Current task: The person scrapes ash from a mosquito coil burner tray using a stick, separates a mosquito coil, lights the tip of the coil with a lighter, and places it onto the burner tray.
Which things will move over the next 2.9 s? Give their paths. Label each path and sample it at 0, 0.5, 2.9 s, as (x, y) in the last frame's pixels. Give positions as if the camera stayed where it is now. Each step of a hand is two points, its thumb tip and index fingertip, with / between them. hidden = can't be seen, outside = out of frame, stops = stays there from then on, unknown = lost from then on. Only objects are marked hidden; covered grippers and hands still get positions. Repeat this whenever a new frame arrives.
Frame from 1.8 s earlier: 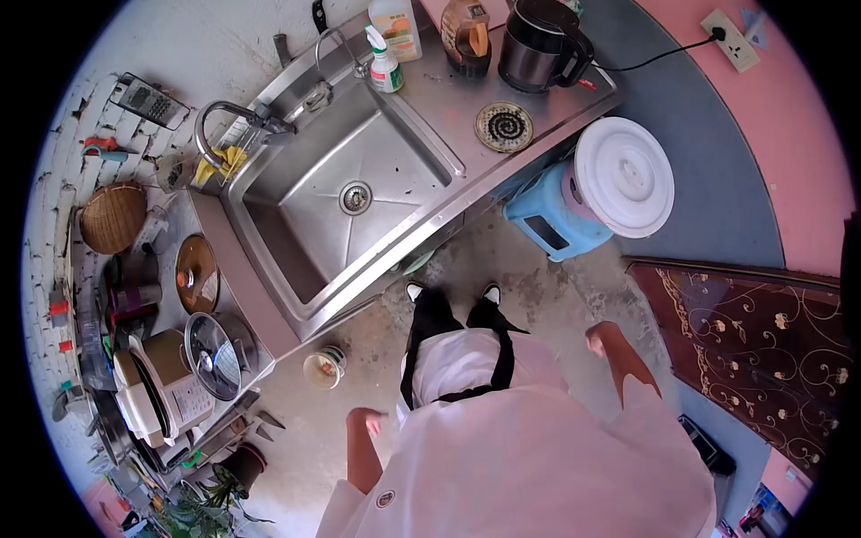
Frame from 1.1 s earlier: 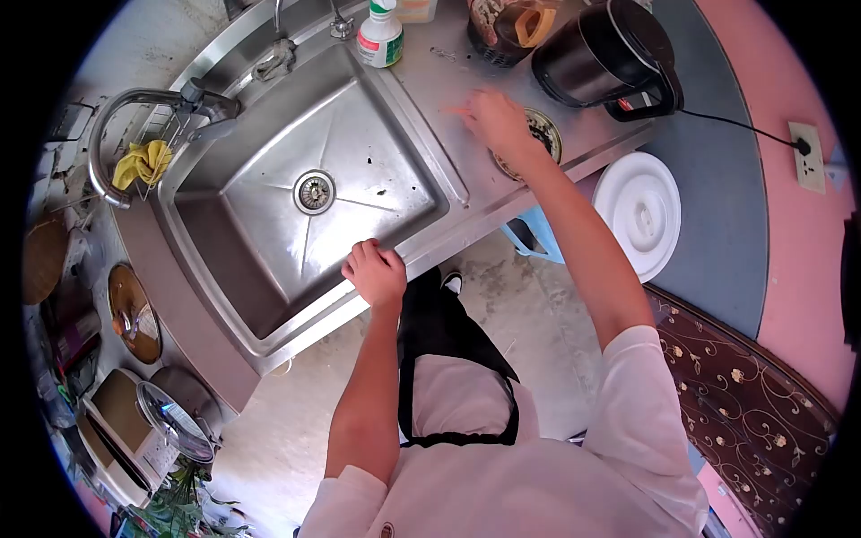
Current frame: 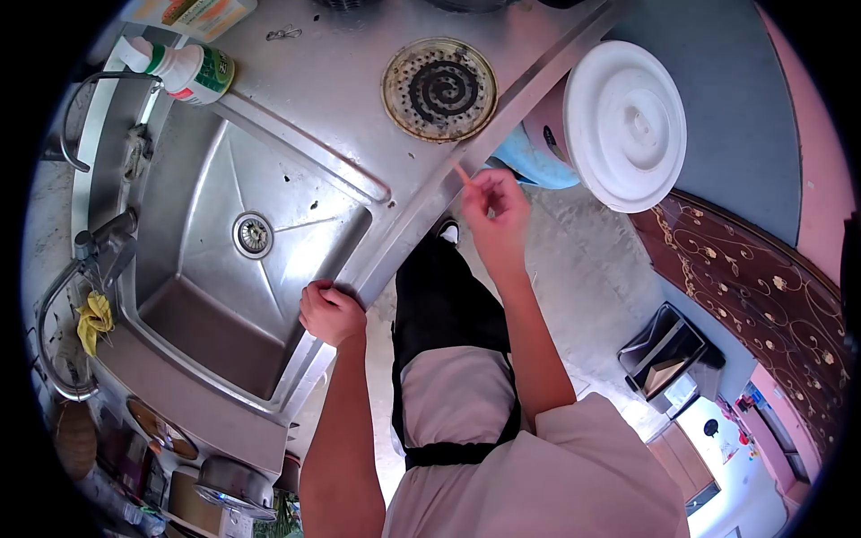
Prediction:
thin orange stick: (463, 175) (461, 141) (451, 136)
right hand: (459, 193)/(468, 188) (461, 152)/(469, 151) (451, 149)/(460, 149)

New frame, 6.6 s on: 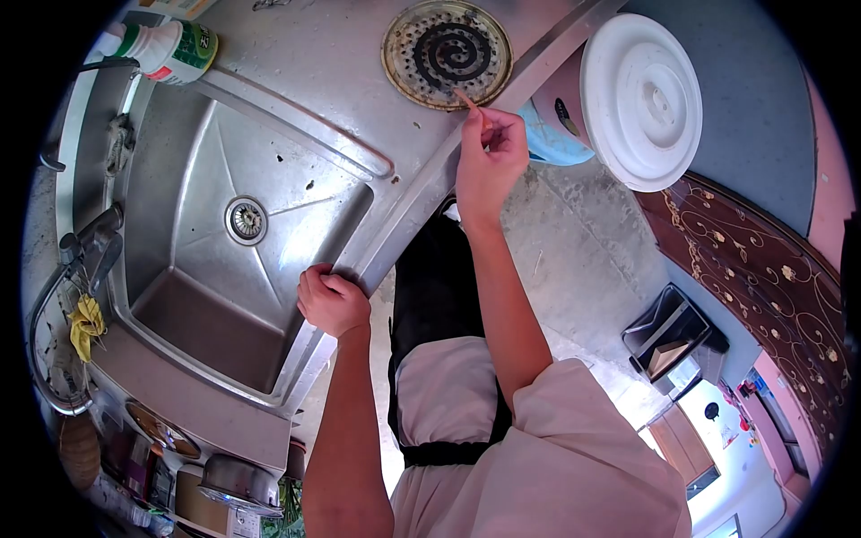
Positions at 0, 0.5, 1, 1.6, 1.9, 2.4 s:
thin orange stick: (465, 100) (465, 100) (470, 102) (579, 136) (586, 150) (560, 142)
right hand: (472, 111)/(478, 117) (470, 111)/(477, 116) (478, 114)/(482, 118) (584, 151)/(580, 156) (591, 164)/(586, 171) (569, 158)/(563, 161)

